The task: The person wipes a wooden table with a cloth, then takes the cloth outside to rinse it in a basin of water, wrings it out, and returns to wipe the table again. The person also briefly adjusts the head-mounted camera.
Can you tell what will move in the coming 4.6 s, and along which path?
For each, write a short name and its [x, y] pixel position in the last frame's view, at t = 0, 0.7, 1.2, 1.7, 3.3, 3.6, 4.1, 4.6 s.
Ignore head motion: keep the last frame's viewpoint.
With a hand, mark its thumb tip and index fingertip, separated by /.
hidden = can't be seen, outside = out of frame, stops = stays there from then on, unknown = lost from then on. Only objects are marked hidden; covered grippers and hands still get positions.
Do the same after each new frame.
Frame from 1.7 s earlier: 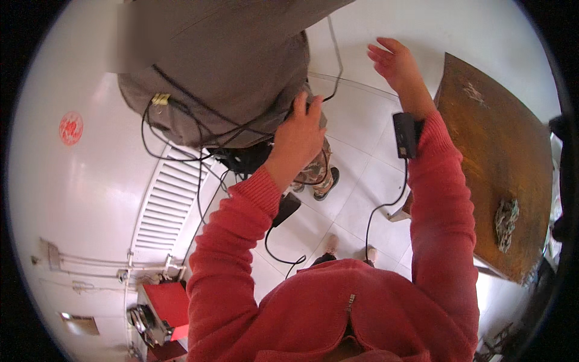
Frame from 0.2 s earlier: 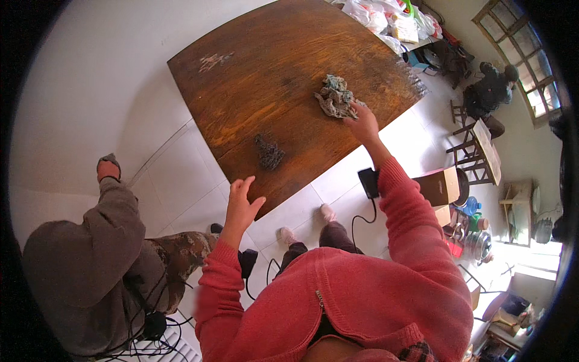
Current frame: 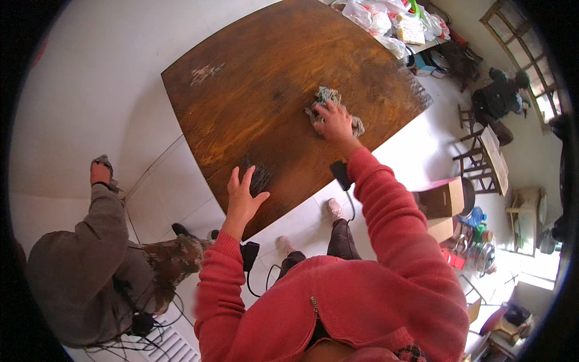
grey-green cloth rag: [331, 109] [359, 105] [391, 73] [305, 68] [304, 141] [322, 122] [287, 135] [244, 125]
dark steel wool scourer: [257, 176] [253, 173] [256, 182] [254, 189] [202, 236] [202, 250] [198, 259] [203, 271]
left hand: [264, 195]/[252, 170] [265, 181]/[254, 165] [265, 186]/[254, 176] [263, 193]/[252, 183] [202, 234]/[198, 232] [201, 247]/[197, 244] [198, 258]/[195, 255] [203, 270]/[200, 268]
right hand: [321, 125]/[321, 109] [346, 123]/[345, 114] [385, 78]/[388, 72] [307, 75]/[304, 70] [300, 171]/[299, 166] [323, 145]/[322, 137] [299, 142]/[301, 139] [241, 139]/[241, 136]

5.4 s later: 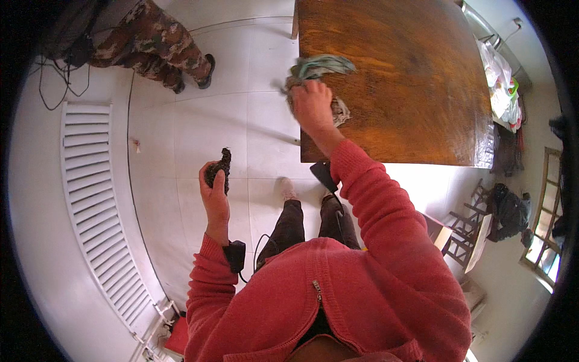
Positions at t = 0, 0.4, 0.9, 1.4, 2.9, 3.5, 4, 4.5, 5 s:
grey-green cloth rag: [317, 83] [437, 107] [360, 107] [413, 109] [404, 56] [387, 29] [382, 22] [371, 19] [393, 23]
dark steel wool scourer: [218, 173] [234, 169] [260, 153] [228, 114] [356, 100] [373, 101] stops
left hand: [220, 172]/[216, 164] [237, 169]/[232, 160] [262, 153]/[256, 142] [229, 113]/[228, 104] [386, 65]/[398, 59] [384, 36]/[395, 28] [369, 23]/[379, 20] [365, 19]/[378, 19] [380, 29]/[387, 23]
right hand: [305, 97]/[306, 94] [433, 115]/[435, 114] [367, 119]/[367, 118] [399, 107]/[403, 107] [344, 107]/[370, 107] [378, 131]/[396, 140] [373, 134]/[392, 142] stops

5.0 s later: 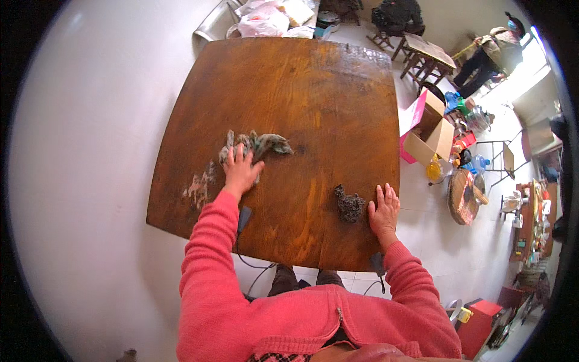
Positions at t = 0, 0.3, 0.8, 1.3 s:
grey-green cloth rag: [253, 148] [251, 212] [253, 154] [245, 215]
left hand: [262, 166]/[251, 152] [257, 238]/[251, 220] [262, 154]/[255, 138] [257, 229]/[256, 211]

